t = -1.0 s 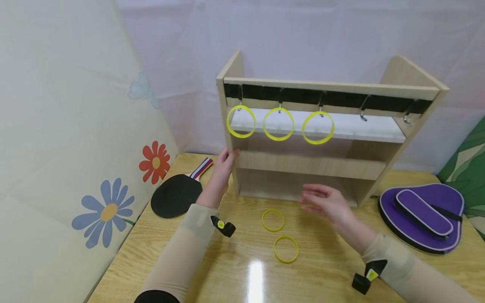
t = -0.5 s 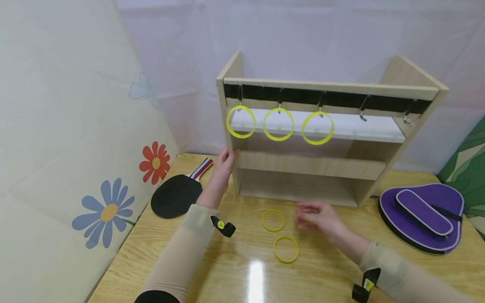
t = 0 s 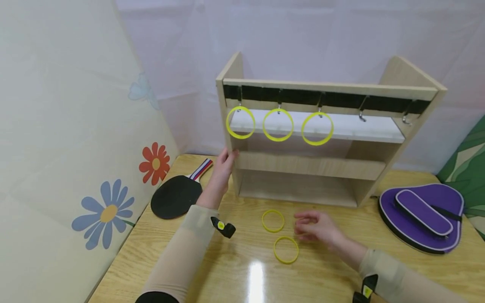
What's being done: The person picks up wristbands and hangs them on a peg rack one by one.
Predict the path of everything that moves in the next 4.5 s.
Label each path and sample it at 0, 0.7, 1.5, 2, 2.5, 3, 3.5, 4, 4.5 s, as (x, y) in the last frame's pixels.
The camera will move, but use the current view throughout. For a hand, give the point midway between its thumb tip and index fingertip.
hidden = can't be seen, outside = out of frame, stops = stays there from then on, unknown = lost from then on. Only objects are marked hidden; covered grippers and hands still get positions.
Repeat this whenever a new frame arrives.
yellow wristband: (286, 250) (286, 250) (286, 250) (286, 250) (286, 250) (290, 244) (297, 230) (306, 221) (317, 202)
right hand: (279, 219) (278, 227) (275, 233) (274, 238) (275, 236) (281, 231) (289, 220) (299, 211) (309, 195)

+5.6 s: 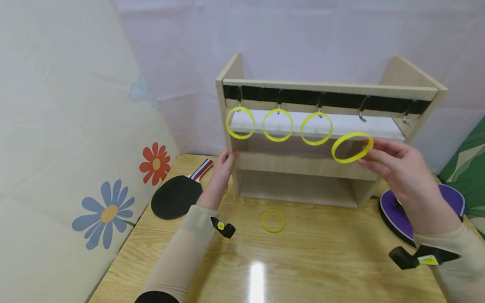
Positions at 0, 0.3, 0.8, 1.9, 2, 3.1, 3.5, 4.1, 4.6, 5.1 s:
yellow wristband: (352, 147) (363, 133) (362, 129) (356, 131) stops
right hand: (348, 146) (358, 135) (357, 132) (343, 142) (343, 143) (318, 173) (302, 186) (281, 205) (270, 212) (268, 215)

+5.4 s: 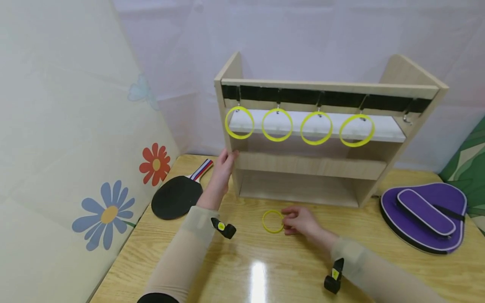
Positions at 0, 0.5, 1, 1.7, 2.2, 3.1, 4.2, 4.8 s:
yellow wristband: (274, 221) (274, 222) (277, 227) (289, 212) (308, 198) (357, 173) (408, 131) (401, 134)
right hand: (266, 216) (266, 217) (269, 217) (282, 205) (302, 193) (351, 171) (404, 135) (390, 138)

